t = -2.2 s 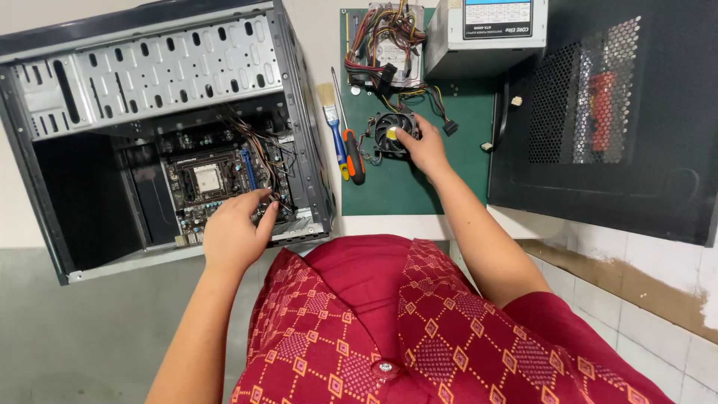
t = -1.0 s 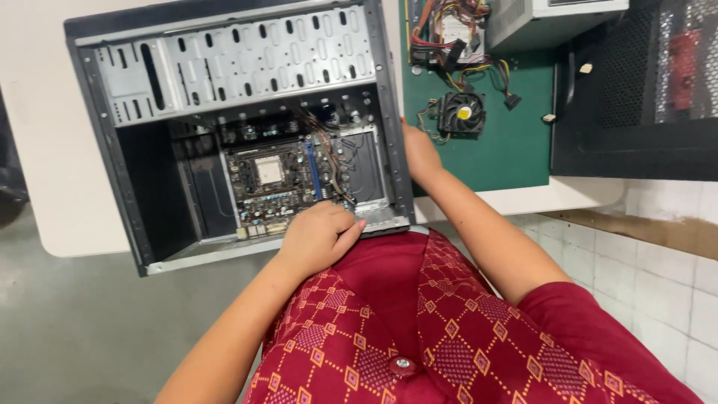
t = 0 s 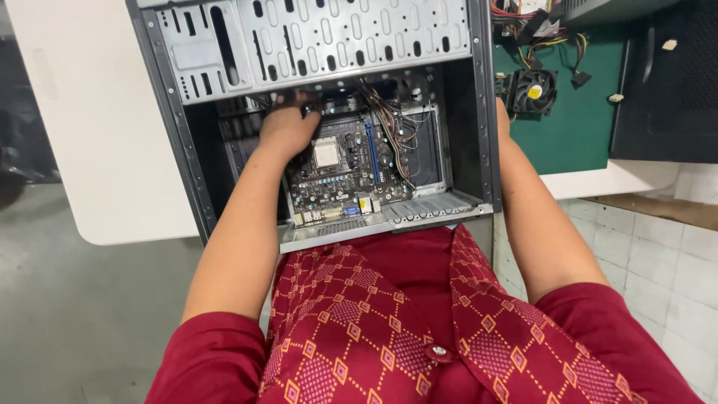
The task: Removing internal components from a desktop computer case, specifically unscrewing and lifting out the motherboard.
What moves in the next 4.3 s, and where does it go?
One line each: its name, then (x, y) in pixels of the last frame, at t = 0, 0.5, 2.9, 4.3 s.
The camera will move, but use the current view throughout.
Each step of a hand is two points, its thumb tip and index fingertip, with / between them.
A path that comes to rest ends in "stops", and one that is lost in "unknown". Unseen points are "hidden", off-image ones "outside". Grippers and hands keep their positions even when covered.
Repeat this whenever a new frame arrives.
left hand: (319, 116)/(310, 110) (323, 117)/(308, 108) (336, 110)/(316, 139) (338, 111)/(317, 138)
right hand: (462, 105)/(468, 93) (473, 123)/(492, 100) unknown

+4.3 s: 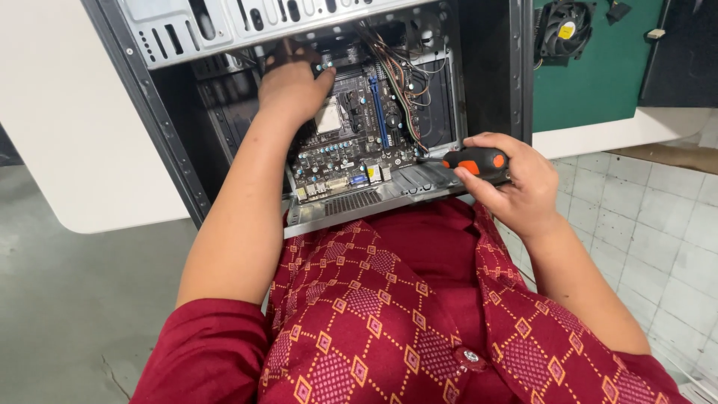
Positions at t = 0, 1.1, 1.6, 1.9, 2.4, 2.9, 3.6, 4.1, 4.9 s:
left hand: (335, 67)/(313, 102) (335, 67)/(311, 99) (335, 66)/(311, 99) (334, 66)/(311, 95) (342, 71)/(317, 91) (455, 182)/(471, 177) (461, 182)/(473, 162) (440, 165)/(458, 162) (448, 170)/(459, 154)
right hand: (459, 166)/(473, 143) (460, 165)/(478, 142) (462, 164)/(481, 140) (464, 163)/(481, 140) (485, 178)/(480, 167) (463, 187)/(475, 176) (481, 184)/(478, 172) (471, 182)/(467, 161) (478, 182)/(471, 168)

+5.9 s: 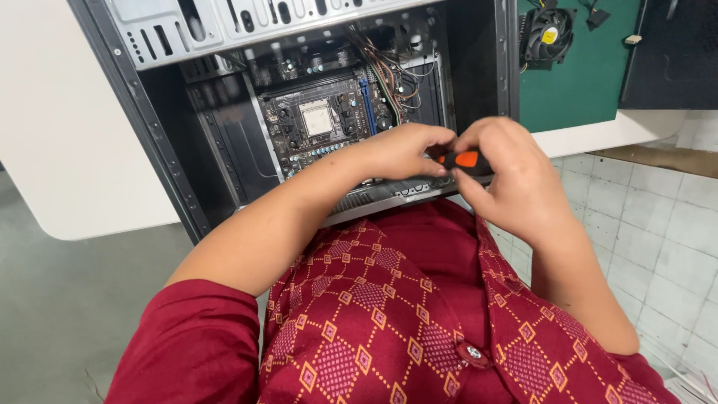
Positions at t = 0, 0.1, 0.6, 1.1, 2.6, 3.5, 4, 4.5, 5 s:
orange and black screwdriver: (452, 160) (458, 157) (489, 161) (553, 169) (451, 180) (445, 180) (439, 179) (419, 187) (424, 180)
left hand: (442, 175)/(454, 160) (445, 174)/(456, 158) (452, 136)/(447, 143) (411, 162)/(404, 166) (397, 92)/(404, 109) (392, 87)/(392, 105) (392, 88)/(394, 106) (385, 81)/(386, 100) (384, 80)/(386, 99)
right hand: (460, 171)/(464, 153) (458, 159)/(474, 137) (512, 154)/(534, 145) (589, 151)/(625, 152) (457, 174)/(467, 172) (452, 175)/(466, 173) (443, 188)/(462, 170) (449, 202)/(439, 210) (447, 204)/(437, 204)

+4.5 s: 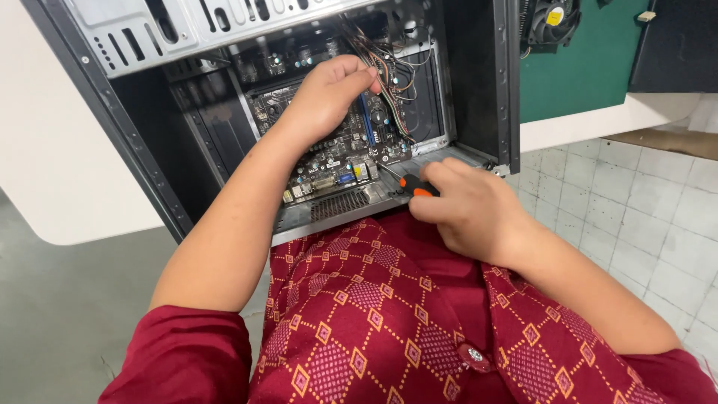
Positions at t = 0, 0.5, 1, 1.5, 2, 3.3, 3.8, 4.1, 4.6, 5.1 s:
orange and black screwdriver: (412, 185) (416, 180) (415, 177) (417, 174) (419, 165) (420, 177) (424, 168) stops
right hand: (443, 200)/(433, 210) (440, 205)/(430, 205) (458, 195)/(429, 198) (443, 195)/(438, 196) (436, 180)/(431, 171) (433, 200)/(427, 188) (433, 190)/(443, 165) (458, 193)/(439, 178) (429, 193)/(438, 172) (421, 190)/(428, 176)

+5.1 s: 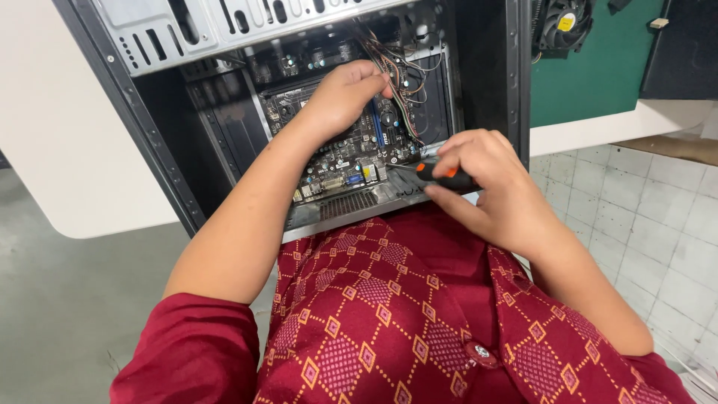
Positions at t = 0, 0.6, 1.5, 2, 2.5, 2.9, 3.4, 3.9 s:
orange and black screwdriver: (431, 169) (441, 165) (433, 164) (434, 158) (425, 164) (428, 161) (436, 161) (489, 150)
right hand: (432, 190)/(439, 177) (445, 170)/(459, 164) (450, 181)/(451, 164) (440, 166)/(454, 134) (434, 179)/(436, 152) (423, 174)/(437, 145) (439, 158)/(458, 151) (505, 140)/(543, 140)

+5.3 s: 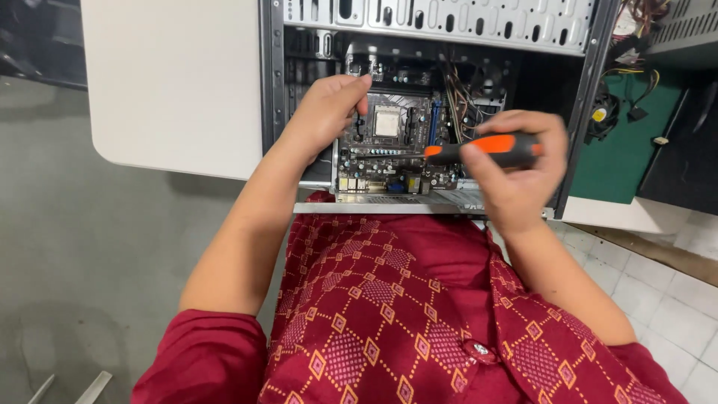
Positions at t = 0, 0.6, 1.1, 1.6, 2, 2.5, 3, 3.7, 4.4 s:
orange and black screwdriver: (454, 153) (388, 168) (384, 167) (378, 162) (365, 167) (367, 161) (375, 158) (371, 163) (374, 156)
left hand: (368, 77)/(364, 111) (370, 106)/(349, 130) (369, 110)/(349, 132) (374, 135)/(378, 150) (360, 158)/(368, 166) (368, 148)/(375, 162) (362, 153)/(381, 159) (352, 155)/(380, 159) (361, 164)/(374, 160)
right hand: (471, 144)/(506, 129) (384, 172)/(399, 159) (378, 169)/(391, 155) (407, 177)/(389, 182) (374, 172)/(372, 158) (375, 165)/(373, 161) (378, 167)/(377, 145) (361, 181)/(363, 142) (360, 174)/(370, 139)

